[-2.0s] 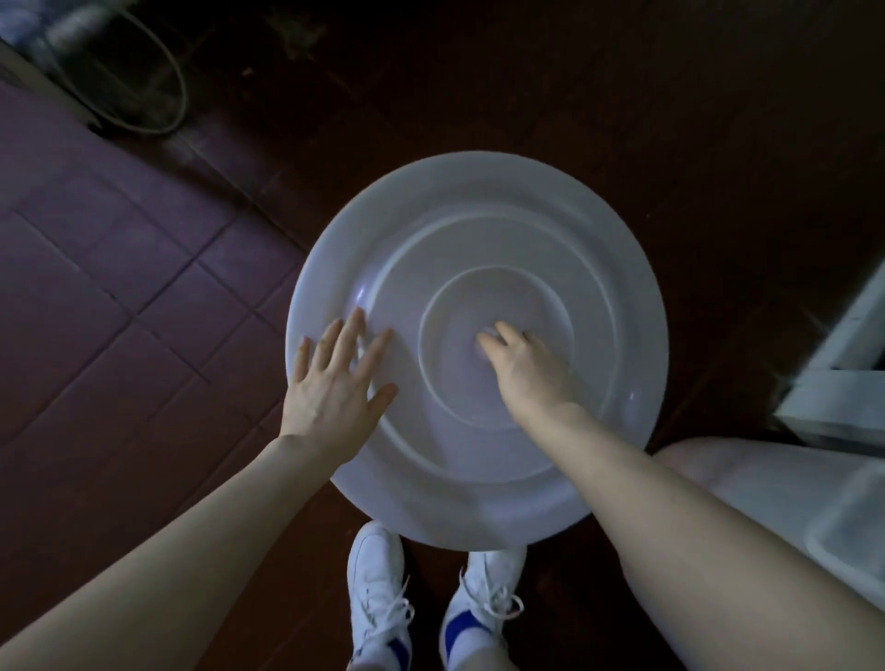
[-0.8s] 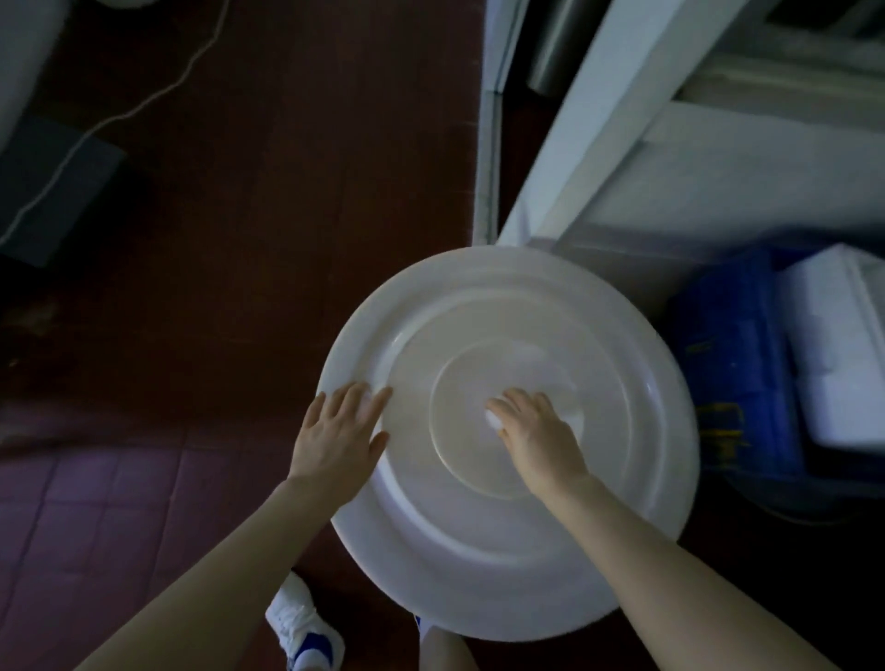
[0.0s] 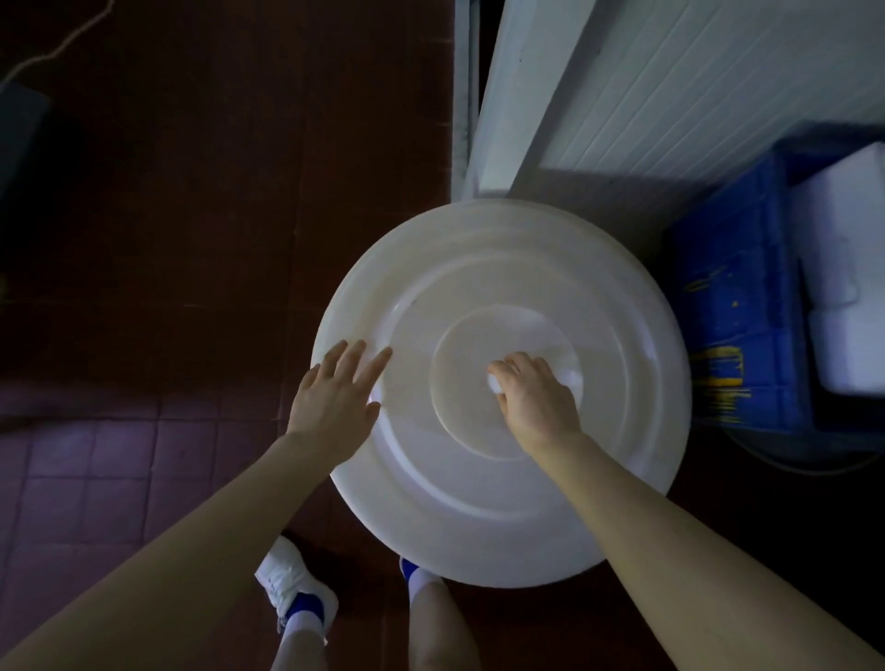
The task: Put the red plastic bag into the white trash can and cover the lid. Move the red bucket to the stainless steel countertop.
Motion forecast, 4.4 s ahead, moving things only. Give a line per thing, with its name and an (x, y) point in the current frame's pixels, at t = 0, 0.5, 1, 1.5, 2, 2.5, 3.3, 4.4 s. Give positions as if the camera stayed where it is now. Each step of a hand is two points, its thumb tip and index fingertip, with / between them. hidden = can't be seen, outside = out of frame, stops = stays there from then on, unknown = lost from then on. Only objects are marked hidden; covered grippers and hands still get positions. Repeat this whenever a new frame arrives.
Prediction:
left hand: (380, 394)/(384, 336) (132, 449)/(109, 394) unknown
right hand: (504, 386)/(497, 376) (322, 368)/(319, 326) unknown

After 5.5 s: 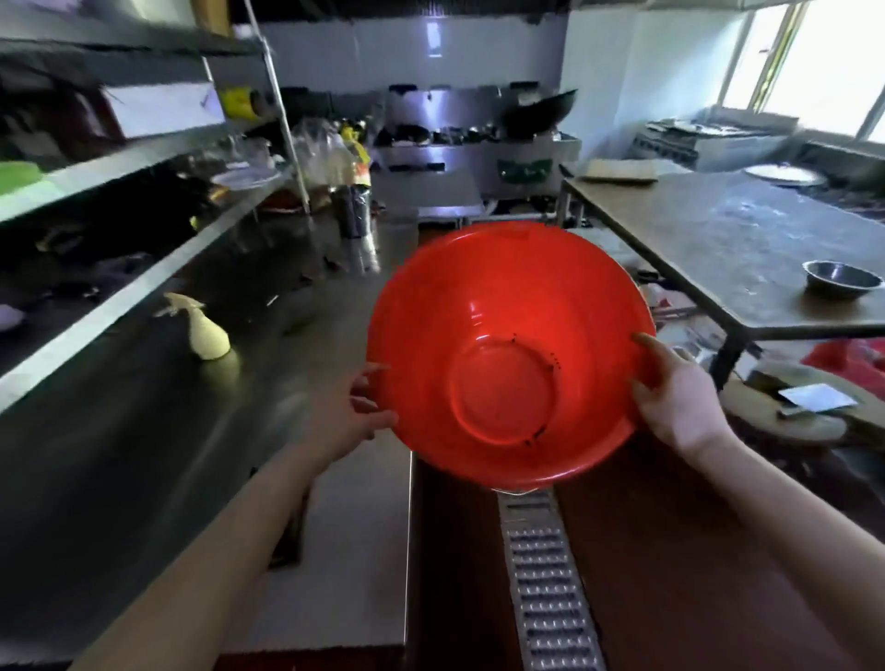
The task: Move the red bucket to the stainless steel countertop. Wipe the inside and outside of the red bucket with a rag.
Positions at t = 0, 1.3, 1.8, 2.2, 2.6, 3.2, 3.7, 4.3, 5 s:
red bucket with wire handle: (509, 356) (231, 350) (226, 335) (226, 335) (226, 335) (226, 335) (226, 335) (222, 351) (230, 345)
dark gray rag with yellow trim: (267, 510) (267, 510) (267, 510) (261, 531) (265, 522) (323, 440) (372, 304) (324, 302) (302, 277)
left hand: (396, 418)/(389, 369) (190, 357)/(158, 353) (247, 495)/(205, 507) (268, 536)/(232, 562) (270, 529)/(235, 535) (300, 458)/(296, 435) (325, 271)/(315, 258) (307, 296)/(286, 313) (307, 288)/(282, 321)
right hand: (632, 385)/(636, 334) (267, 256)/(252, 245) (235, 433)/(207, 442) (266, 509)/(224, 516) (263, 503)/(246, 507) (316, 426)/(305, 420) (349, 298)/(321, 294) (266, 263)/(246, 246) (279, 248)/(292, 271)

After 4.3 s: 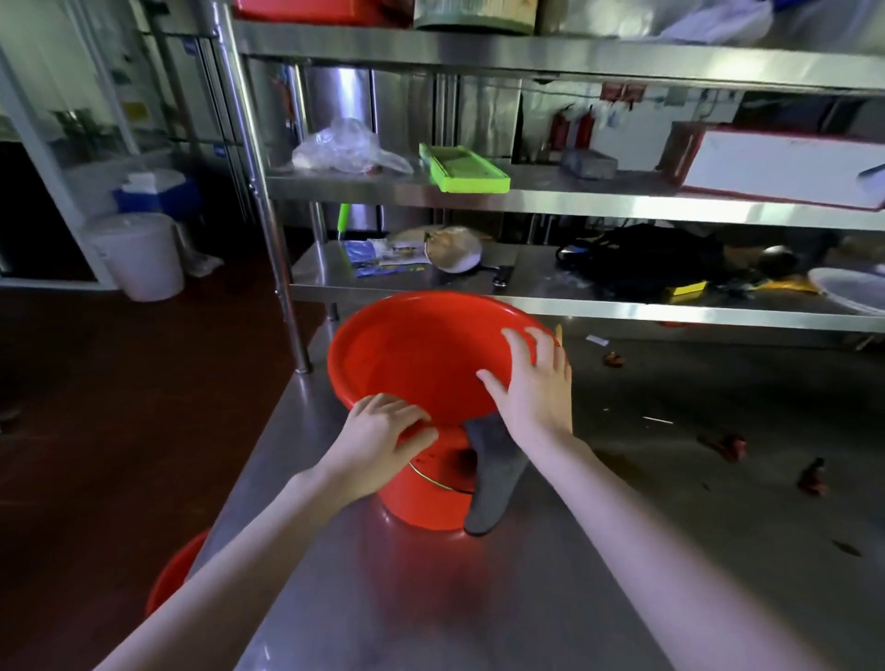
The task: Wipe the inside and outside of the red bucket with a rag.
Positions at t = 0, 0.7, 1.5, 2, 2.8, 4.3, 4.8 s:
dark gray rag with yellow trim: (494, 468) (543, 423) (531, 451) (545, 444) (485, 481) (476, 486) (450, 495)
left hand: (437, 434)/(429, 423) (421, 426)/(417, 424) (421, 419)/(414, 414) (408, 427)/(401, 414) (452, 447)/(443, 429) (384, 444)/(372, 423) (425, 452)/(410, 438)
right hand: (485, 369)/(505, 340) (545, 374)/(541, 408) (528, 386)/(529, 414) (532, 380)/(531, 403) (489, 404)/(487, 433) (470, 412)/(469, 432) (451, 413)/(450, 442)

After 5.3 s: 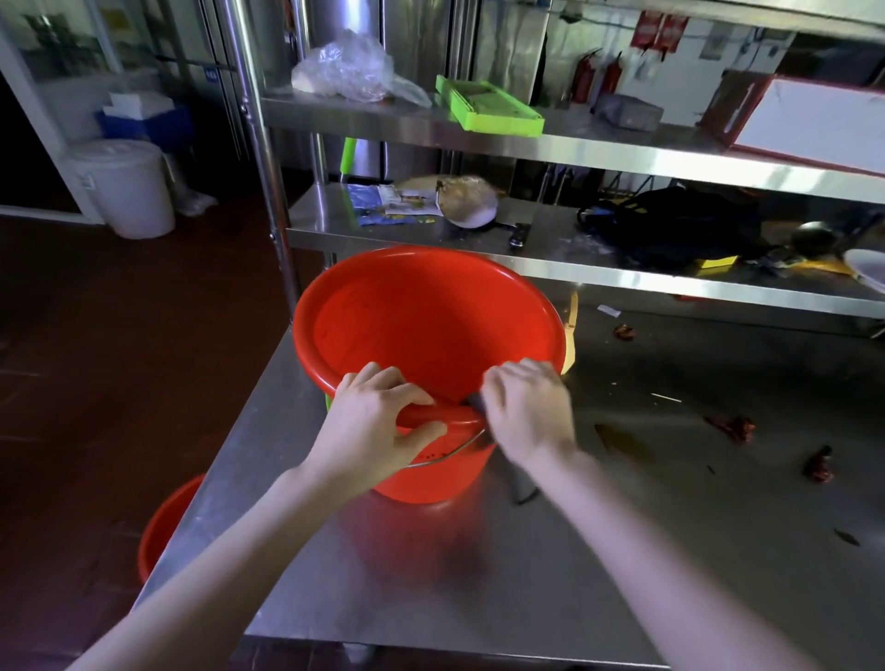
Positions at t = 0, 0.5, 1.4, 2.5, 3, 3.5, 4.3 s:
red bucket with wire handle: (429, 362) (426, 366) (415, 366) (414, 359) (415, 368) stops
dark gray rag with yellow trim: (512, 450) (547, 420) (465, 471) (463, 484) (534, 418) (538, 410) (506, 424)
left hand: (443, 429)/(429, 410) (390, 422)/(373, 395) (418, 445)/(403, 382) (434, 431)/(405, 407) (381, 413)/(370, 402) (411, 441)/(406, 421) (374, 434)/(353, 414)
right hand: (494, 373)/(495, 407) (529, 343)/(529, 375) (470, 388)/(467, 416) (450, 384)/(450, 418) (529, 343)/(525, 374) (529, 349)/(524, 371) (509, 368)/(505, 399)

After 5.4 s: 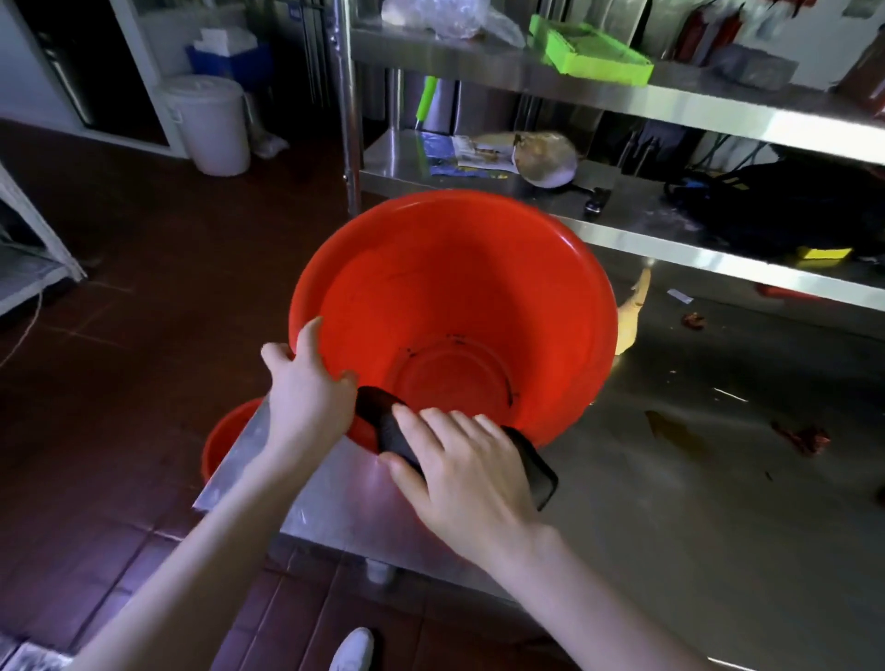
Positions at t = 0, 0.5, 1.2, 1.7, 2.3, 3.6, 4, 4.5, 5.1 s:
red bucket with wire handle: (454, 329) (439, 325) (433, 309) (438, 309) (433, 312) (446, 309) (424, 303) (422, 307) (429, 307)
dark gray rag with yellow trim: (449, 443) (450, 448) (449, 413) (396, 457) (390, 460) (469, 398) (402, 432) (422, 391) (437, 387)
left hand: (343, 363)/(319, 305) (340, 414)/(289, 366) (360, 397)/(303, 369) (359, 396)/(304, 368) (348, 394)/(303, 369) (362, 395)/(333, 358) (358, 384)/(329, 360) (363, 385)/(336, 361) (341, 360)/(329, 332)
right hand: (392, 448)/(406, 406) (430, 455)/(433, 434) (426, 366)/(445, 340) (370, 412)/(375, 379) (372, 401)/(375, 370) (453, 349)/(463, 329) (383, 378)/(380, 345) (416, 342)/(422, 324) (427, 342)/(428, 322)

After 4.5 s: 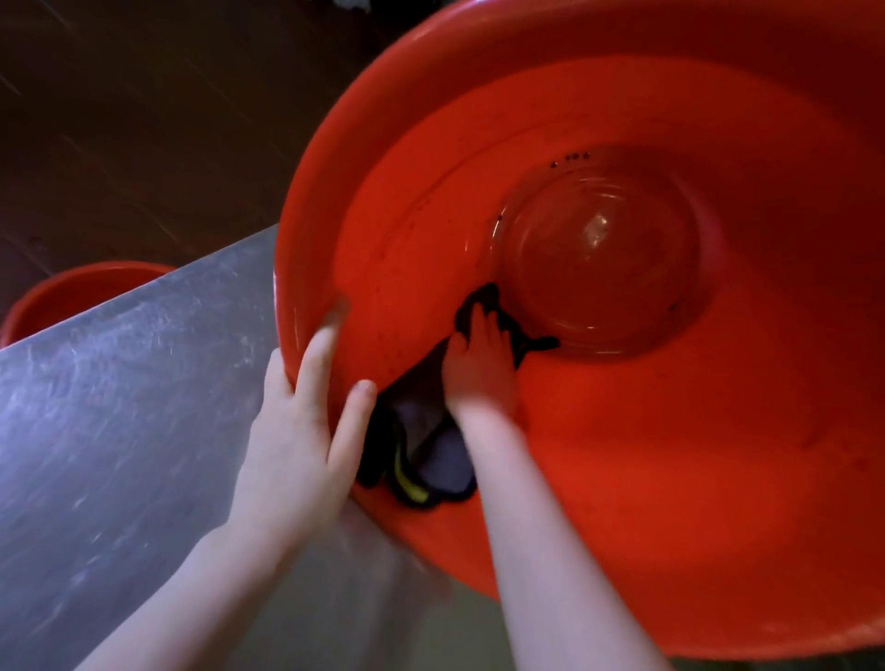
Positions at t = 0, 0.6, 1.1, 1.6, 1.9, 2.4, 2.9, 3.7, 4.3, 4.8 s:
red bucket with wire handle: (602, 304) (610, 313) (624, 332) (613, 311) (616, 302) (622, 324) (681, 376) (648, 319) (620, 292) (620, 299)
dark gray rag with yellow trim: (431, 415) (453, 418) (454, 440) (450, 403) (412, 510) (456, 412) (471, 507) (467, 388) (418, 465) (442, 393)
left hand: (371, 387)/(343, 306) (356, 310)/(364, 236) (390, 423)/(378, 363) (381, 432)/(380, 377) (385, 414)/(390, 395) (388, 333)/(395, 258) (427, 419)/(436, 365) (432, 411)/(428, 366) (394, 388)/(378, 332) (399, 389)/(386, 336)
right hand: (468, 335)/(485, 311) (480, 344)/(493, 312) (481, 358)/(495, 331) (484, 338)/(496, 317) (415, 399)/(427, 339) (477, 345)/(489, 311) (492, 398)/(514, 354) (499, 329)/(514, 308) (433, 374)/(454, 326) (475, 326)/(498, 304)

